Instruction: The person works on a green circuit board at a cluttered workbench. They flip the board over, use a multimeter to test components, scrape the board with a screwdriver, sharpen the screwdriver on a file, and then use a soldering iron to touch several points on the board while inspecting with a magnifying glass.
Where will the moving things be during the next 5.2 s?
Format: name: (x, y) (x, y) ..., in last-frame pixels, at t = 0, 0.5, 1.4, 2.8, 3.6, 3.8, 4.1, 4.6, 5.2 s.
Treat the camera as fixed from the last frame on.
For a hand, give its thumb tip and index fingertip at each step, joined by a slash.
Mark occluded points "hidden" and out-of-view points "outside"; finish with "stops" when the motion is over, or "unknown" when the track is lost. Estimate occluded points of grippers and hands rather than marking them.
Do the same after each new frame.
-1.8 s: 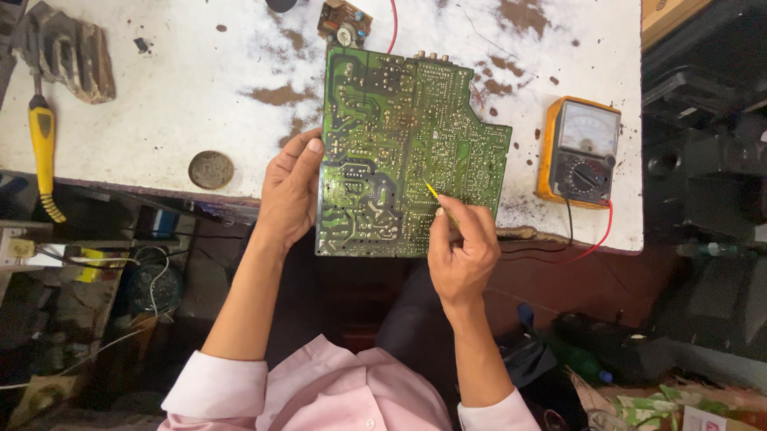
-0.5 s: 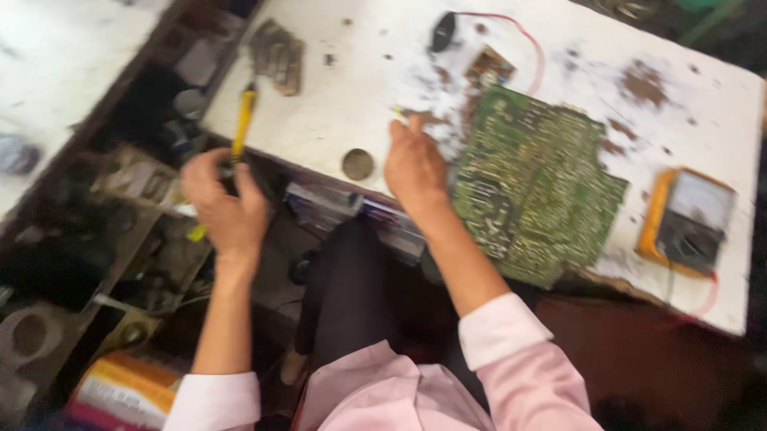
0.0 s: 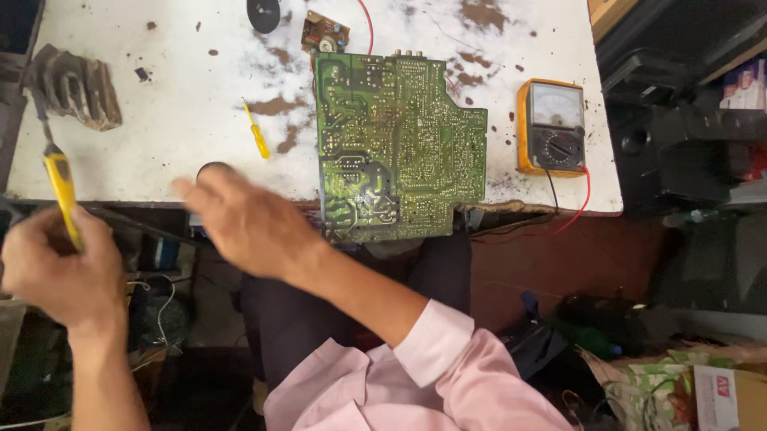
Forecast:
yellow soldering iron: (58, 171) (394, 249) hidden (556, 255) (545, 258) (482, 234) (370, 236) (325, 193) (285, 175)
left hand: (77, 230)/(73, 233) (346, 317)/(330, 291) (387, 301)/(376, 303) (433, 284)/(424, 286) (412, 196)/(433, 206) (435, 246)/(447, 247) (391, 288)/(385, 270) (308, 268)/(328, 267) (287, 258)/(312, 258)
right hand: (209, 205)/(178, 181) (419, 258)/(431, 253) (684, 315)/(667, 342) (579, 258)/(565, 253) (559, 269)/(554, 256) (466, 254)/(482, 236) (350, 271)/(363, 245) (300, 206)/(298, 189) (254, 178)/(253, 169)

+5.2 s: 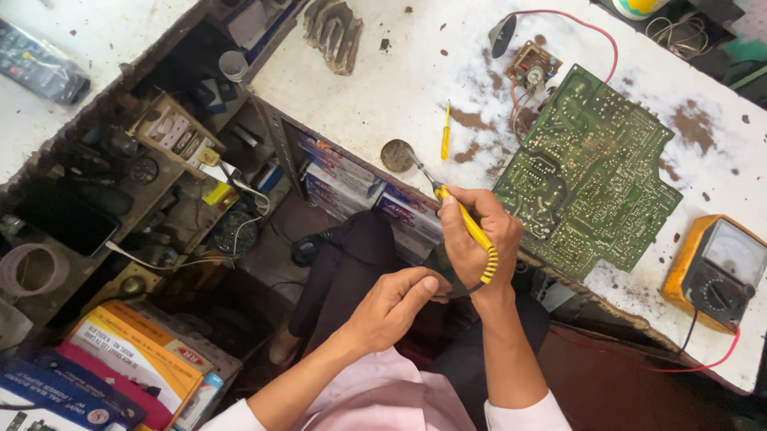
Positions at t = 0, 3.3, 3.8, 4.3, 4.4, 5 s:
yellow soldering iron: (445, 198) outside outside outside outside (326, 250)
right hand: (452, 199)/(453, 191) outside outside outside outside (438, 227)/(459, 206)

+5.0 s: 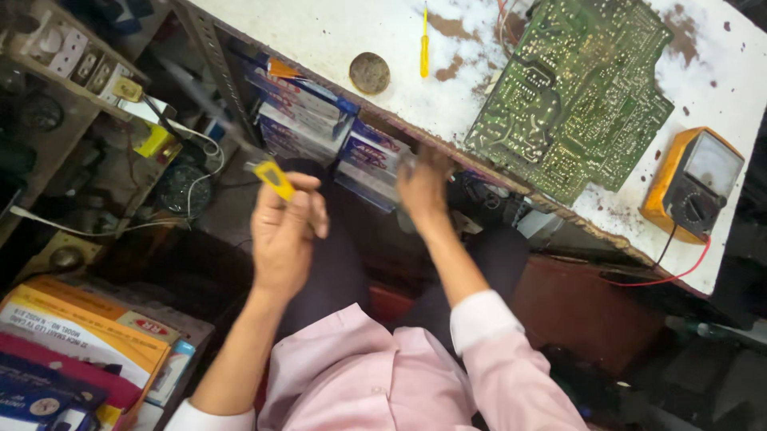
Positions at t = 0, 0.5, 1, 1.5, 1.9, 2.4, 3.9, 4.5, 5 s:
yellow soldering iron: (272, 177) (337, 234) (356, 230) (363, 231) (367, 234) (390, 237) (505, 252) (503, 237) (503, 233)
wooden tool drawer: hidden (406, 146) (416, 178) (415, 175) (415, 175) (419, 181) hidden hidden hidden
flat metal file: hidden hidden hidden hidden hidden (416, 221) (590, 296) (602, 236) (593, 222)
left hand: (302, 196)/(311, 186) (355, 245)/(359, 240) (373, 241)/(377, 235) (381, 241)/(385, 234) (384, 243)/(390, 236) (399, 244)/(410, 241) (497, 261)/(506, 243) (489, 246)/(509, 223) (486, 240)/(511, 219)
right hand: (400, 154)/(423, 128) (415, 153)/(427, 136) (413, 213)/(417, 195) (456, 186)/(459, 182) (464, 186)/(467, 180) (406, 216)/(425, 218) (589, 309)/(597, 290) (596, 248)/(603, 235) (586, 234)/(592, 224)

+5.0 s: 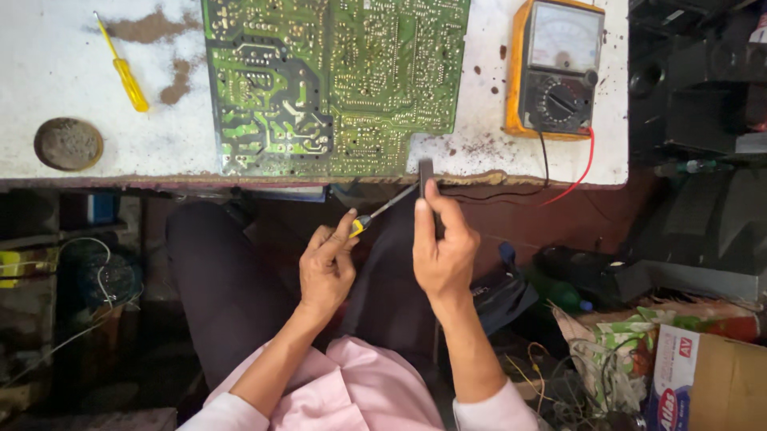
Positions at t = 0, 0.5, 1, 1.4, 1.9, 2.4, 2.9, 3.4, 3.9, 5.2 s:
yellow soldering iron: (356, 226) (363, 226) (361, 229) (356, 231) (355, 230) (353, 232) (358, 226) (362, 238) (368, 244) (364, 226)
flat metal file: (427, 183) (430, 167) (426, 176) (425, 197) (421, 183) (422, 174) (424, 156) (437, 173) (474, 245) (439, 196)
left hand: (344, 241)/(353, 210) (350, 241)/(359, 209) (350, 242)/(356, 211) (348, 244)/(352, 212) (343, 244)/(350, 214) (341, 245)/(349, 216) (346, 237)/(354, 209) (351, 246)/(359, 218) (358, 253)/(364, 227) (354, 238)/(361, 208)
right hand: (423, 202)/(429, 185) (427, 200)/(430, 194) (422, 203)/(427, 191) (419, 208)/(422, 198) (420, 206)/(420, 198) (417, 204)/(420, 193) (419, 190)/(421, 183) (434, 204)/(432, 192) (471, 267)/(470, 252) (432, 203)/(435, 187)

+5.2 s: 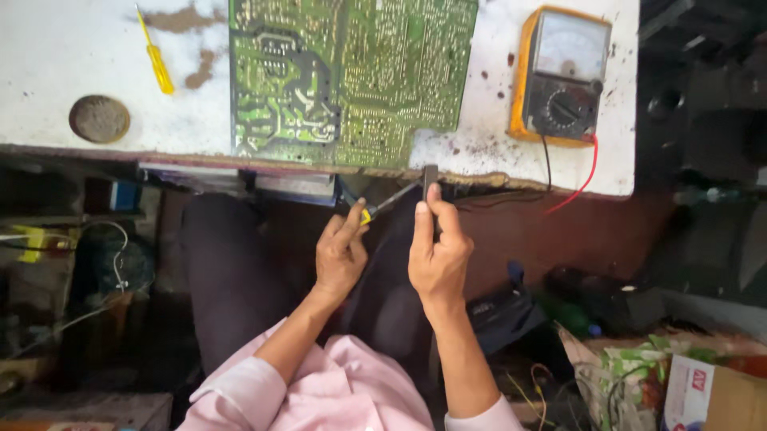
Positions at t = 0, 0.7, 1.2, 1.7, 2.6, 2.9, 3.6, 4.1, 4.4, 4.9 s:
yellow soldering iron: (364, 217) (365, 222) (359, 220) (313, 276) (164, 247) (172, 230) (267, 192) (423, 100) (204, 128) (59, 155)
flat metal file: (430, 187) (429, 164) (437, 278) (356, 212) hidden hidden hidden hidden hidden hidden
left hand: (355, 228)/(362, 200) (354, 237)/(362, 208) (351, 233)/(355, 206) (316, 279)/(322, 265) (192, 259)/(188, 227) (203, 246)/(189, 204) (239, 238)/(262, 196) (240, 223)/(247, 211) (44, 222)/(47, 208) (38, 334)/(49, 309)
right hand: (423, 193)/(428, 179) (422, 198)/(427, 183) (429, 291)/(446, 272) (354, 220)/(358, 199) (303, 107)/(309, 96) (304, 108)/(308, 99) (270, 239)/(280, 219) (470, 163)/(431, 110) (220, 125)/(213, 116) (52, 154)/(61, 147)

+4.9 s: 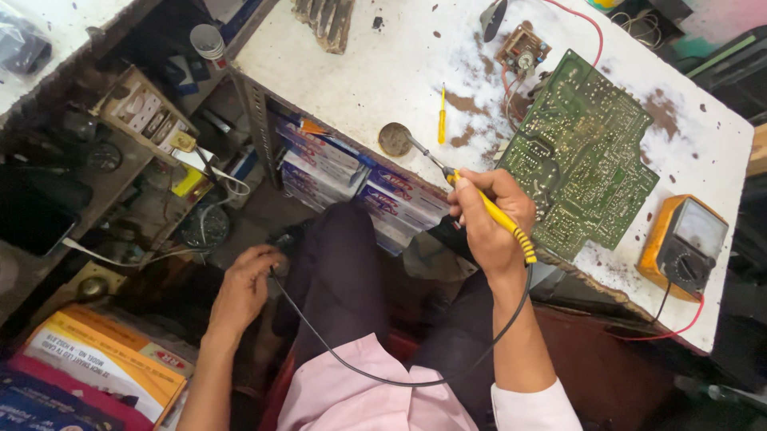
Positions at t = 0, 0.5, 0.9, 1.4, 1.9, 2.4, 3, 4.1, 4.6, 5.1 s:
green circuit board: (575, 158) (575, 158) (575, 158) (575, 158) (585, 176) (586, 171) (587, 162) stops
yellow soldering iron: (460, 183) (440, 177) (639, 289) (702, 352) (672, 335) (615, 250) (610, 238) (643, 217) stops
left hand: (261, 271)/(280, 257) (260, 292)/(277, 280) (282, 357)/(289, 344) (481, 271)/(483, 252) (529, 195)/(530, 186) (523, 183)/(527, 174) (518, 174)/(524, 159) stops
right hand: (464, 182)/(459, 178) (447, 176)/(442, 173) (672, 292)/(654, 281) (728, 367)/(708, 358) (687, 344)/(680, 344) (626, 257)/(622, 251) (618, 244)/(622, 238) (645, 230)/(652, 216) stops

